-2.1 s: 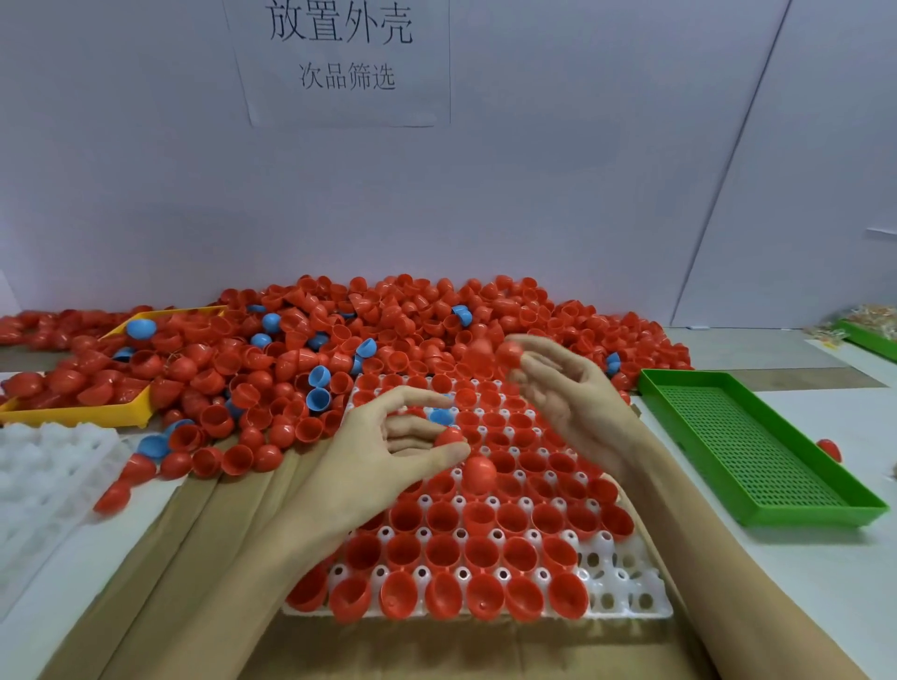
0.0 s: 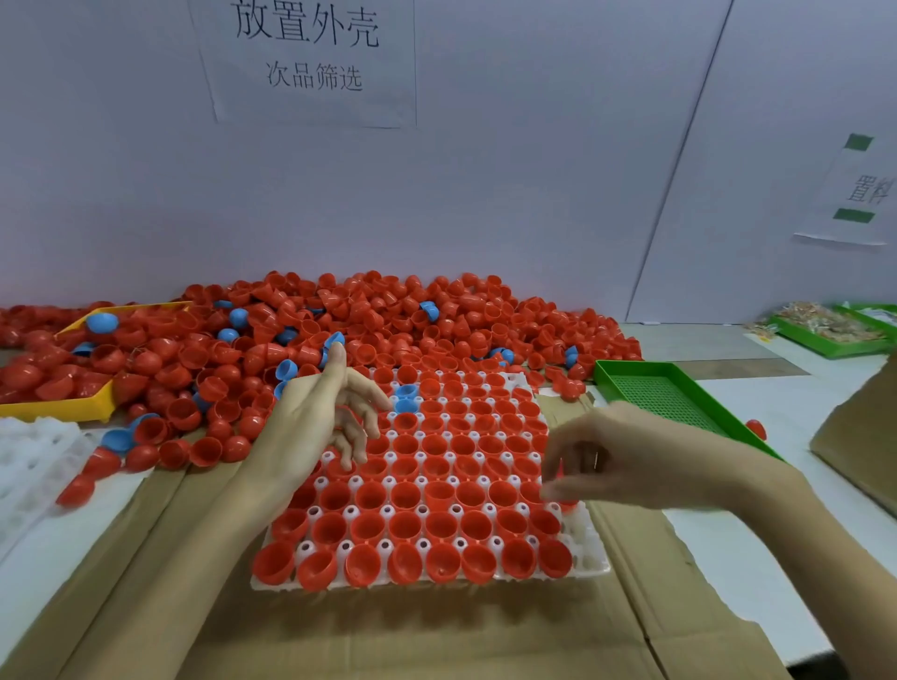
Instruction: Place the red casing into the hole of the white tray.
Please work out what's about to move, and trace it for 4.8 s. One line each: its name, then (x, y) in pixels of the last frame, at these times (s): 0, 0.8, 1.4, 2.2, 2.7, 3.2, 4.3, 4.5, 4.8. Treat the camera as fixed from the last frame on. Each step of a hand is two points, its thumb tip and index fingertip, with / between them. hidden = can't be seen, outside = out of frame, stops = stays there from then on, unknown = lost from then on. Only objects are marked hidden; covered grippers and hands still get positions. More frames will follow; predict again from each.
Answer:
red plastic casings: hidden (476, 338) (515, 335) (423, 400) (392, 393) (434, 420) (588, 554) stops
left hand: (341, 348)/(386, 406) (330, 342)/(373, 402) (351, 354)/(381, 409) (432, 418)/(423, 378) (422, 416)/(393, 353) (421, 405)/(439, 384) (352, 358)/(379, 385) (349, 355)/(376, 385) (322, 349)/(350, 375)
right hand: (542, 495)/(544, 491) (477, 349)/(474, 332) (522, 328)/(508, 336) (442, 378)/(429, 394) (406, 397)/(405, 385) (447, 418)/(431, 383) (588, 545)/(569, 539) (582, 541)/(572, 523) (551, 385)/(546, 390)

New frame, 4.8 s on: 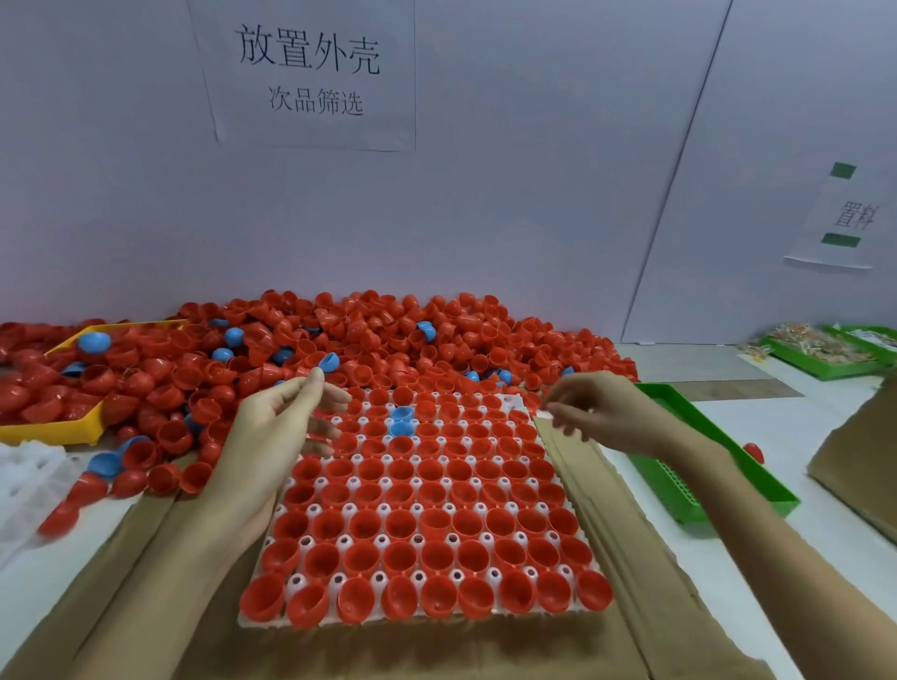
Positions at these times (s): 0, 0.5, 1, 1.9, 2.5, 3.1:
red plastic casing: hidden (471, 378) (512, 369) (523, 389) hidden hidden
left hand: (319, 372)/(348, 399) (310, 373)/(342, 402) (308, 371)/(340, 399) (379, 420)/(396, 403) (412, 411)/(417, 385) (296, 457)/(311, 477)
right hand: (550, 409)/(545, 413) (480, 378)/(474, 379) (526, 369)/(521, 375) (530, 363)/(521, 392) (553, 377)/(547, 416) (537, 421)/(536, 445)

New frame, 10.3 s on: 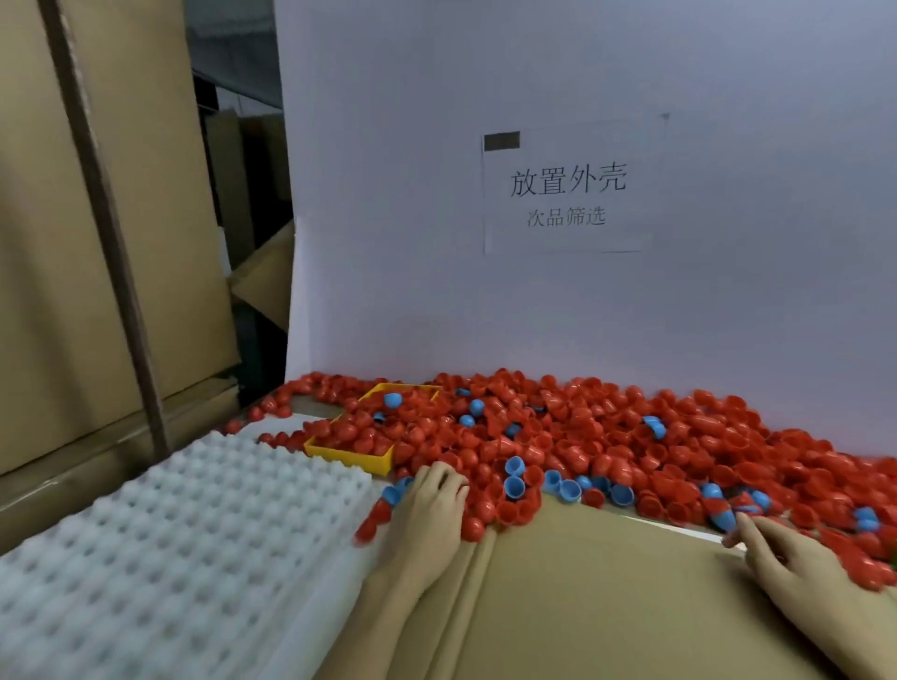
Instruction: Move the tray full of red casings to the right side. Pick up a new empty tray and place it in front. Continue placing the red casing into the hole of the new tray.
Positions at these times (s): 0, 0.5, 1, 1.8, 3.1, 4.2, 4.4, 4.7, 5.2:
empty white perforated tray: (161, 561) (154, 558) (139, 500) outside (700, 636) (680, 629) stops
red plastic casing: hidden hidden hidden hidden hidden hidden (626, 453) (612, 449) (668, 503)
red plastic casing: hidden hidden hidden hidden hidden hidden hidden (803, 518) (703, 509)
left hand: (458, 489)/(466, 485) (374, 495)/(319, 467) (358, 415)/(315, 385) outside (597, 546)/(577, 547) (638, 470)/(648, 443) (619, 474)/(638, 455) (633, 462)/(620, 442) (679, 495)/(691, 493)
right hand: (742, 521)/(730, 548) (748, 516)/(728, 544) (759, 513)/(741, 546) (856, 498)/(802, 492) (833, 545)/(810, 529) (784, 516)/(774, 518) (774, 519)/(768, 521) (799, 511)/(785, 507) (710, 524)/(704, 492)

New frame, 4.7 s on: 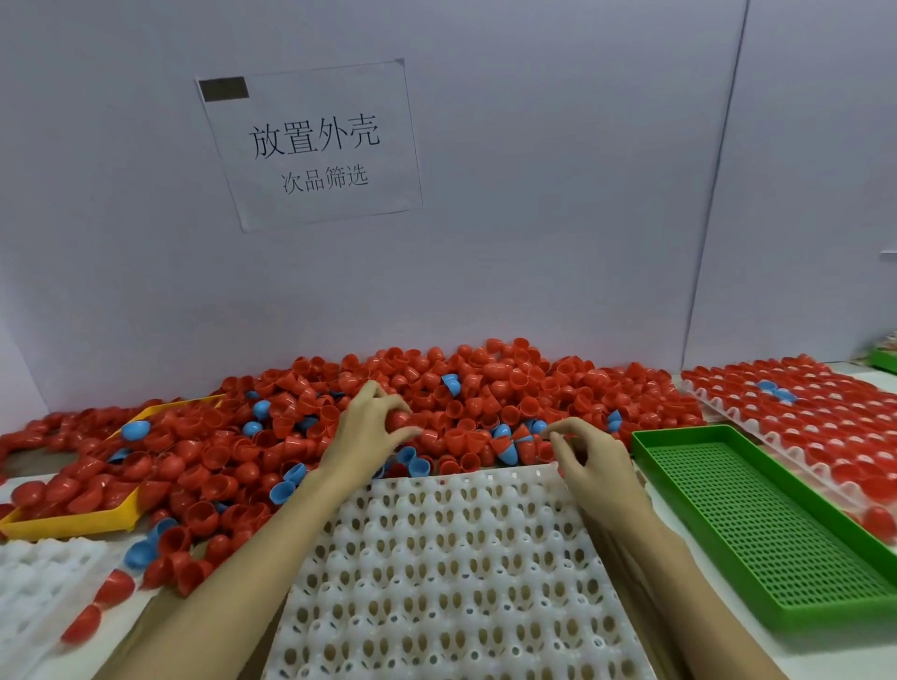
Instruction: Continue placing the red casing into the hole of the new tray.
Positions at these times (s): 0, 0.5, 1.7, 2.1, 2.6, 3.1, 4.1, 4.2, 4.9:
red plastic casing: (399, 421) (417, 471) (423, 482) (420, 477) (418, 475) (427, 474) (392, 451) (384, 448) (406, 474)
red plastic casing: (555, 440) (449, 467) (457, 479) (449, 472) (454, 468) (456, 467) (493, 422) (505, 421) (424, 490)
left hand: (419, 429)/(407, 411) (424, 461)/(440, 453) (434, 491)/(434, 468) (435, 492)/(431, 458) (437, 484)/(427, 464) (441, 487)/(442, 456) (397, 455)/(402, 433) (387, 452)/(394, 431) (408, 463)/(416, 462)
right hand: (552, 435)/(541, 435) (455, 480)/(452, 449) (459, 472)/(463, 479) (443, 489)/(431, 444) (453, 485)/(439, 475) (452, 487)/(442, 477) (491, 430)/(484, 408) (503, 425)/(498, 404) (425, 504)/(411, 453)

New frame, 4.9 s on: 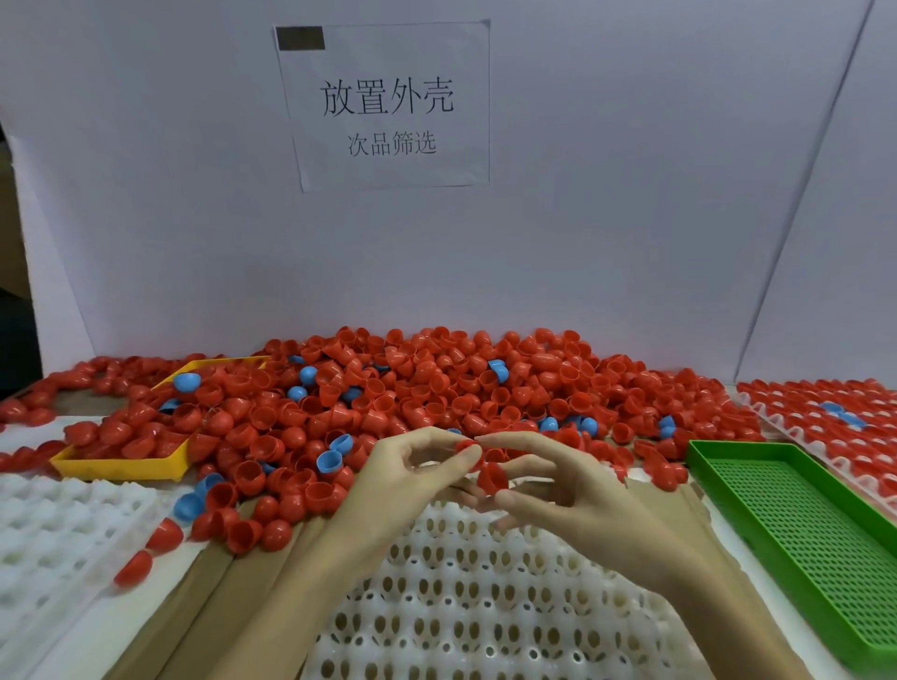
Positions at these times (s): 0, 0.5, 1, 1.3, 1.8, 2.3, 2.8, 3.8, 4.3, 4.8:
red plastic casing: (472, 457) (479, 483) (383, 465) (386, 474) (385, 471) hidden hidden hidden hidden hidden
red plastic casings: hidden hidden hidden hidden (647, 473) (553, 458) (519, 477) (475, 469) (491, 475) (509, 492)
left hand: (478, 446)/(482, 446) (490, 476)/(486, 471) (381, 450)/(391, 437) (390, 456)/(400, 445) (393, 450)/(398, 446) (505, 482)/(510, 422) (521, 507)/(501, 460) (477, 454)/(476, 437) (487, 450)/(468, 456) (501, 492)/(509, 470)
right hand: (495, 491)/(480, 437) (491, 509)/(484, 470) (533, 488)/(522, 453) (534, 499)/(523, 463) (659, 485)/(642, 470) (568, 437)/(541, 429) (542, 445)/(513, 450) (510, 495)/(494, 455) (501, 486)/(501, 465) (521, 477)/(508, 433)

